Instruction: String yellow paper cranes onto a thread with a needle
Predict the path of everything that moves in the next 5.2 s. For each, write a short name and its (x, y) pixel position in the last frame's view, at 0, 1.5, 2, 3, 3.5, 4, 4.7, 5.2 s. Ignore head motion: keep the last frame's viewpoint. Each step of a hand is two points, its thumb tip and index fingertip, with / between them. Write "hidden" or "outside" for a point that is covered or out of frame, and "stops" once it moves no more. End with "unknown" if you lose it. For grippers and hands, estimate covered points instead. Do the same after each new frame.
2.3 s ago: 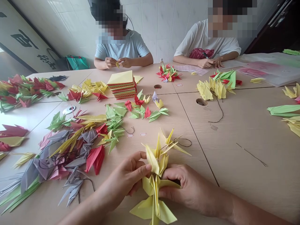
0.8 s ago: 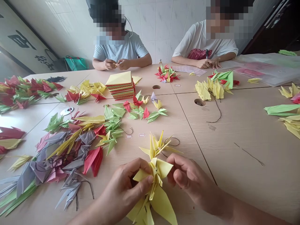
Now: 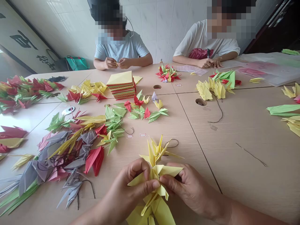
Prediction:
string of yellow paper cranes: (155, 189) (153, 190) (154, 192) (155, 192) (156, 194) (157, 196) (159, 197) (159, 199)
left hand: (161, 179)/(145, 185) (149, 165)/(154, 154) (153, 171)/(161, 174) (155, 172)/(154, 175) (157, 169)/(155, 156) (160, 175)/(152, 181) (160, 177)/(153, 184) (157, 172)/(154, 181)
right hand: (158, 179)/(167, 189) (156, 195)/(145, 187) (162, 163)/(170, 176) (160, 169)/(160, 173) (159, 172)/(165, 179) (158, 176)/(162, 183) (161, 174)/(164, 181) (161, 178)/(153, 176)

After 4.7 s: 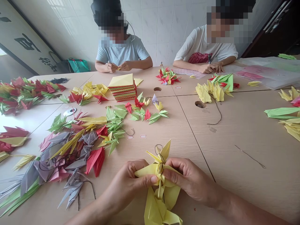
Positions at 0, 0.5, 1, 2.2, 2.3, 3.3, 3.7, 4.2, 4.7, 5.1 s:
left hand: (160, 177)/(153, 184) (158, 172)/(154, 182) (157, 175)/(158, 173) (155, 171)/(155, 178) (155, 173)/(155, 180) (158, 173)/(159, 180) (158, 170)/(155, 173) (158, 170)/(153, 164) (141, 151)/(146, 147) (156, 164)/(153, 161)
right hand: (161, 174)/(164, 181) (161, 178)/(154, 177) (158, 184)/(163, 186) (160, 179)/(164, 173) (159, 180)/(160, 182) (161, 177)/(162, 185) (159, 169)/(162, 171) (169, 150)/(163, 150) (171, 159)/(161, 159) (169, 166)/(165, 174)

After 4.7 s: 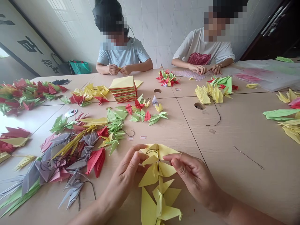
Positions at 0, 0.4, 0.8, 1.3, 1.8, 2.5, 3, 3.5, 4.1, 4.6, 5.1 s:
string of yellow paper cranes: (158, 196) (159, 202) (160, 205) (164, 208) (163, 205) (159, 208) (158, 207) (160, 207) (159, 203) (159, 206) (158, 208)
left hand: (142, 152)/(147, 148) (156, 165)/(153, 162) (156, 167)/(154, 174) (156, 169)/(153, 179) (150, 160)/(147, 166) (148, 153)/(145, 158) (150, 153)/(147, 148) (150, 153)/(148, 146) stops
right hand: (171, 160)/(161, 160) (169, 166)/(164, 175) (164, 164)/(165, 158) (161, 165)/(170, 175) (169, 151)/(166, 149) (169, 150)/(166, 143) (168, 146)/(166, 139) (170, 147)/(168, 139) (170, 146)/(169, 139) unknown

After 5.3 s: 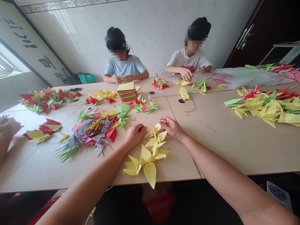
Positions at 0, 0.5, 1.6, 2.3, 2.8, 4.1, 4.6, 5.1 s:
string of yellow paper cranes: (150, 154) (149, 155) (149, 155) (149, 155) (149, 155) (149, 156) (158, 136) (162, 134)
left hand: (147, 130)/(145, 127) (147, 131)/(146, 130) (148, 129)/(148, 133) (147, 130)/(149, 133) (147, 133)/(149, 133) (147, 132)/(148, 131) (150, 129)/(154, 118) (143, 130)/(151, 128)
right hand: (159, 122)/(158, 120) (173, 127)/(174, 123) (207, 147)/(210, 150) (204, 145)/(205, 148) (199, 145)/(200, 148) (155, 181)/(152, 164) (169, 142)/(165, 135) (164, 154)/(166, 159)

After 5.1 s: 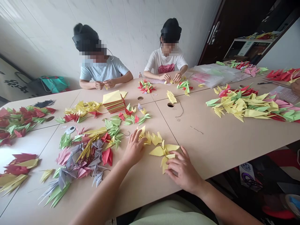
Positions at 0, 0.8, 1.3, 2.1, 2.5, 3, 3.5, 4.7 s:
string of yellow paper cranes: (160, 146) (160, 149) (152, 146) (152, 142) (154, 140) (162, 136) (160, 141) (154, 136)
left hand: (141, 145)/(148, 141) (137, 150)/(141, 143) (138, 150)/(142, 142) (133, 148)/(130, 133) (135, 147)/(132, 135) (137, 145)/(134, 136) (141, 144)/(140, 139) (129, 151)/(131, 144)
right hand: (166, 168)/(169, 173) (187, 149)/(181, 149) (166, 144)/(165, 142) (161, 144)/(156, 143) (153, 148)/(153, 151) (147, 146)/(143, 141) (173, 151)/(174, 138) (176, 129)/(175, 125)

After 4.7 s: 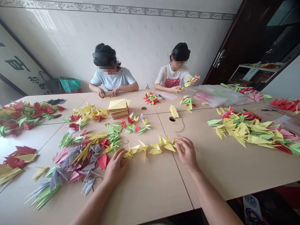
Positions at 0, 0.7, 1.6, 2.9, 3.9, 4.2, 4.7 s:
string of yellow paper cranes: (152, 148) (151, 148) (154, 147) (150, 146) (154, 143) (151, 145) (147, 155)
left hand: (125, 160)/(128, 153) (125, 158)/(128, 154) (127, 156)/(126, 150) (124, 158)/(126, 151) (128, 158)/(128, 153) (129, 158)/(129, 154) (142, 152)/(143, 148)
right hand: (175, 144)/(175, 140) (158, 157)/(157, 150) (129, 167)/(130, 153) (156, 157)/(156, 145) (141, 156)/(139, 145) (173, 137)/(175, 132) (156, 142)/(156, 139)

